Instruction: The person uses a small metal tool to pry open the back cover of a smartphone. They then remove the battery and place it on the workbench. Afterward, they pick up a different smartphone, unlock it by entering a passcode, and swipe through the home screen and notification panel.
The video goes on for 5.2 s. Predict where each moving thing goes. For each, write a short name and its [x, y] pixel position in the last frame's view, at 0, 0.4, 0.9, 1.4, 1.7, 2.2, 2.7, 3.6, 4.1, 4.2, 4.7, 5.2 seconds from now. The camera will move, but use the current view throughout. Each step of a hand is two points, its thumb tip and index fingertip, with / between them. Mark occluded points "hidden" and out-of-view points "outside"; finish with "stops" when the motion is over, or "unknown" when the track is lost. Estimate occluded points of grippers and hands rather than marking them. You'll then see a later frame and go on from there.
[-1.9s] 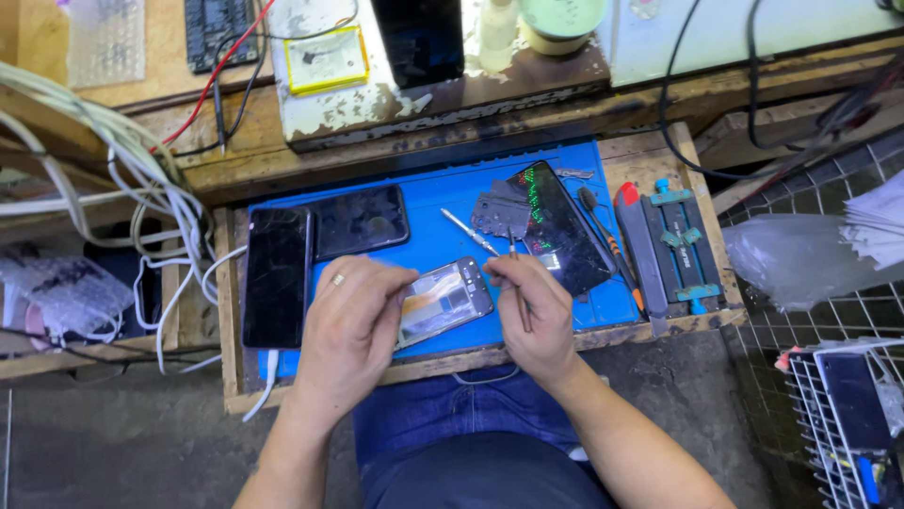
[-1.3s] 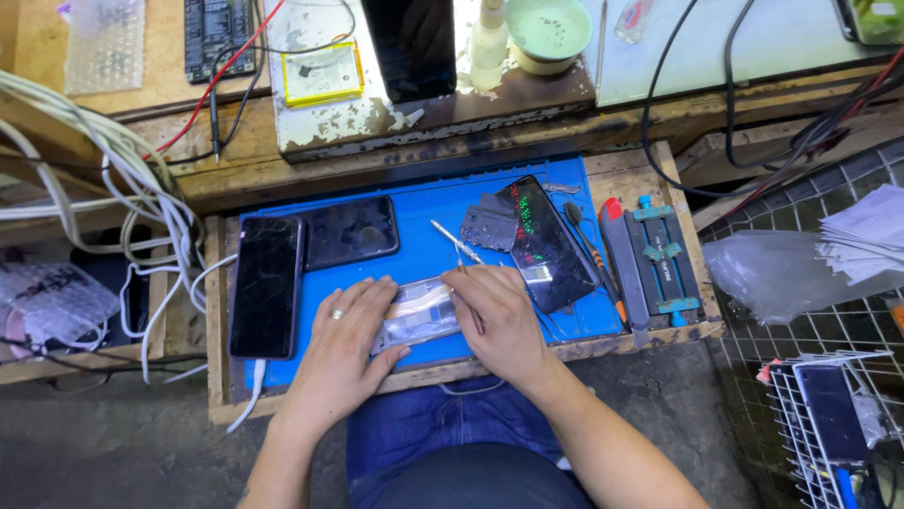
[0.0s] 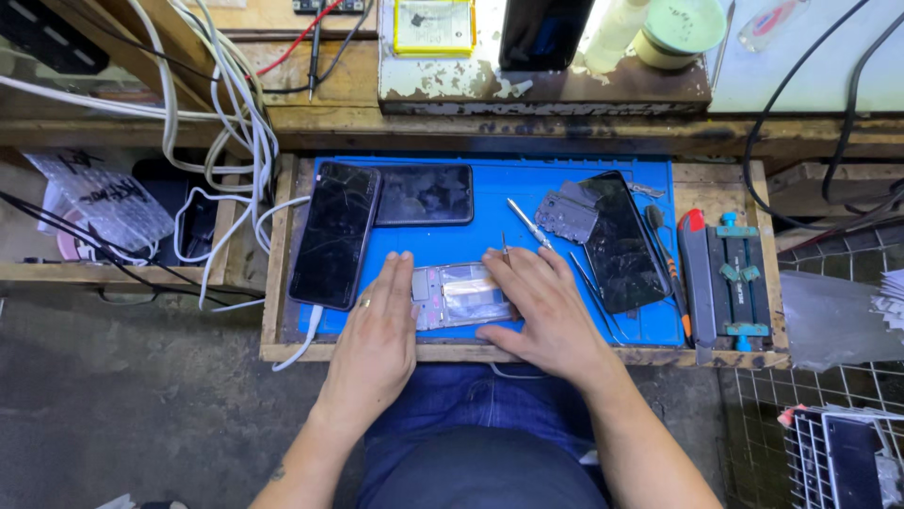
opened phone frame with orange ribbon: [466, 294] [478, 278] [474, 274] [473, 280] [474, 286] [487, 282] [508, 287] [541, 241] stops
thin copper-handled pry tool: [507, 259] [537, 254] [535, 252] [530, 257] [524, 254] [526, 249] [531, 258] [601, 268] stops
left hand: [412, 307]/[401, 254] [363, 329]/[370, 279] [352, 367]/[350, 345] [377, 356]/[376, 337] [409, 344]/[390, 313] [548, 138]/[555, 109] [735, 23]/[748, 12] [463, 383]/[439, 321] [495, 309]/[485, 262] [493, 312]/[487, 264] [458, 332]/[486, 302] [406, 424]/[388, 428]
right hand: [483, 332]/[488, 257] [493, 321]/[517, 254] [489, 315]/[515, 253] [487, 316]/[511, 254] [488, 324]/[507, 256] [496, 324]/[515, 251] [506, 316]/[522, 249] [533, 287]/[589, 231] stops

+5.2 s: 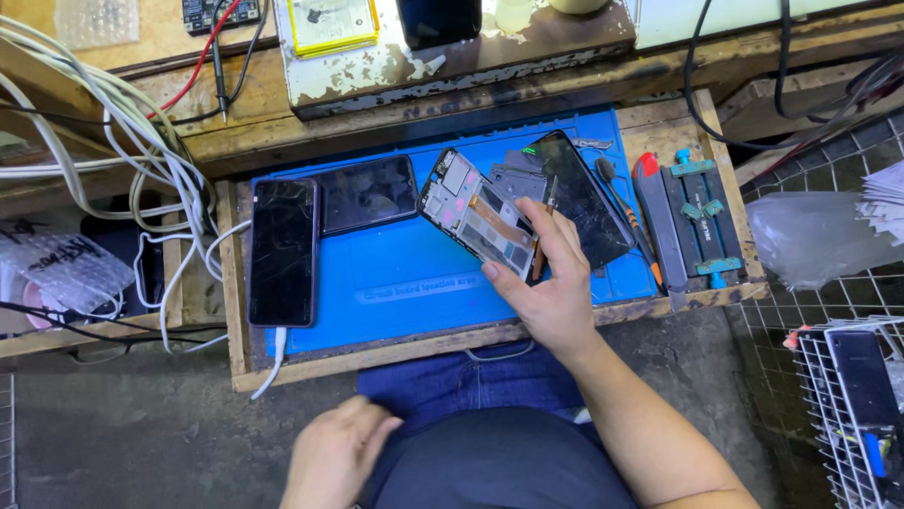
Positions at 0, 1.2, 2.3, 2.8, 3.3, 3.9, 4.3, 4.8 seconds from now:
opened phone frame with orange ribbon: [482, 216] [544, 174] [567, 182] [548, 175] [542, 176] [545, 177] [543, 176] [437, 272]
thin copper-handled pry tool: [544, 232] [585, 220] [590, 230] [583, 228] [582, 225] [584, 228] [582, 227] [483, 230]
left hand: [393, 421]/[377, 428] [513, 335]/[485, 268] [457, 341]/[460, 326] [441, 321]/[435, 294] [469, 244]/[474, 221] [493, 269]/[486, 269] [477, 285]/[477, 281] [338, 429]/[325, 432]
right hand: [486, 268]/[523, 201] [546, 247]/[573, 190] [567, 247]/[582, 195] [548, 250]/[572, 196] [547, 249]/[567, 194] [551, 248]/[569, 193] [546, 248]/[565, 196] [463, 311]/[469, 240]

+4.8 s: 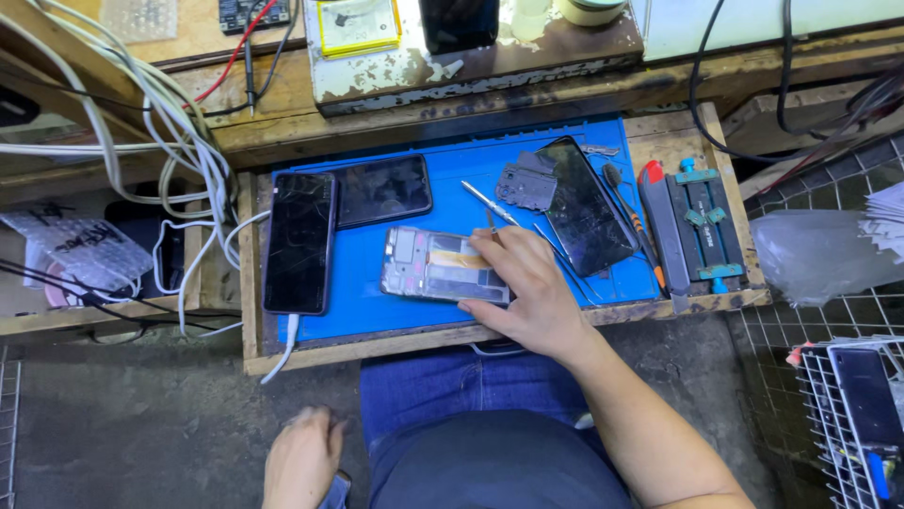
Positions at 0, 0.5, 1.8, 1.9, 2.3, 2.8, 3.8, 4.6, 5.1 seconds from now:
opened phone frame with orange ribbon: [446, 267] [453, 262] [465, 263] stops
thin copper-handled pry tool: [492, 229] [511, 244] [493, 266] stops
black smartphone with purple edge: [299, 242] [299, 242] [301, 270] [300, 270] [306, 274] [306, 281] [326, 294] [310, 296] [309, 299]
left hand: [342, 426]/[328, 428] [372, 442]/[375, 426] [329, 304]/[247, 267] [329, 307]/[246, 272] [340, 314]/[241, 274] [348, 339]/[239, 301] [317, 363]/[283, 311] [295, 355]/[280, 315] [294, 354]/[278, 314]
right hand: [470, 306]/[478, 238] [497, 274]/[485, 235] [339, 284]/[334, 284] [340, 285]/[336, 284] [337, 293]/[323, 276] [336, 299]/[317, 272] [331, 282]/[314, 257] [333, 324]/[305, 246] [329, 327]/[303, 249]

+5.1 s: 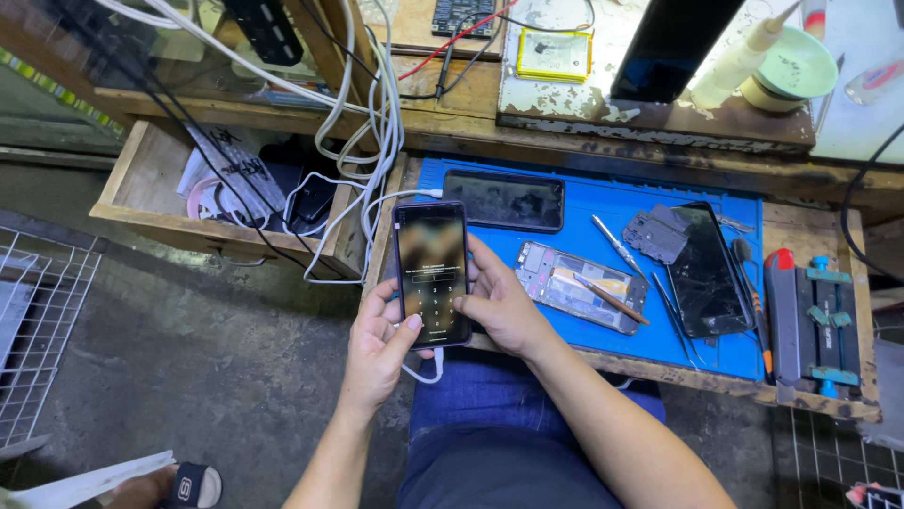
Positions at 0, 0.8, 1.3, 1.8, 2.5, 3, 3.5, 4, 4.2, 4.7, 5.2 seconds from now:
left hand: [417, 317]/[408, 278] [409, 302]/[411, 288] [408, 298]/[414, 293] [432, 329]/[417, 281] [425, 319]/[417, 284] [424, 318]/[417, 288] [419, 302]/[419, 291] [416, 300]/[421, 294] [417, 303]/[420, 292] stops
right hand: [454, 303]/[451, 228] [445, 315]/[439, 230] [449, 317]/[441, 232] [449, 317]/[446, 230] [447, 314]/[444, 229] [444, 309]/[444, 231] [444, 312]/[443, 231] [442, 307]/[444, 232] [445, 310]/[444, 233] [448, 320]/[446, 230] [446, 335]/[445, 230]

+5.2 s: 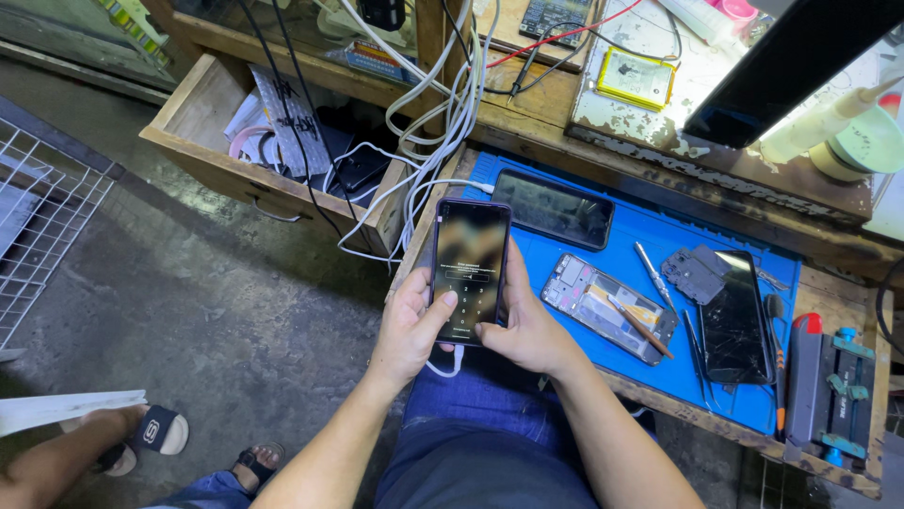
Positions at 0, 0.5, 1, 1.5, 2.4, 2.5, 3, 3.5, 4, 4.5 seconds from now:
right hand: [480, 331]/[501, 228] [481, 328]/[499, 227] [485, 309]/[496, 234] [471, 304]/[492, 236] [509, 230]/[498, 233] [508, 232]/[498, 232] [510, 223]/[501, 237] [493, 250]/[497, 224] [522, 243]/[501, 223] [525, 244]/[505, 228]

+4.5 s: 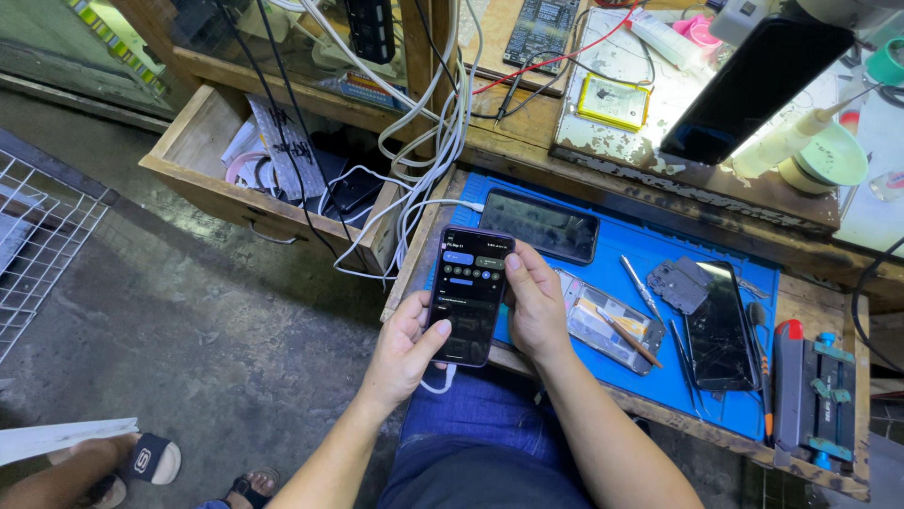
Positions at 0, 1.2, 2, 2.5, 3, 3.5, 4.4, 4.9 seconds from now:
black smartphone with purple edge: [469, 297] [473, 279] [473, 281] [473, 282] [476, 284] [475, 281] [478, 276] [483, 274]
white charging cable: [445, 389] [431, 361] [428, 364] [430, 366] [431, 367] [430, 360] stops
left hand: [447, 322]/[452, 300] [445, 355]/[431, 344] [442, 356]/[433, 347] [445, 358]/[435, 350] [445, 357]/[435, 350] [442, 351]/[438, 343] stops
right hand: [511, 258]/[492, 242] [529, 251]/[511, 238] [530, 251]/[512, 241] [530, 251]/[512, 241] [531, 251]/[514, 244] [531, 252]/[514, 244] [537, 252]/[520, 245] [541, 247]/[524, 241]

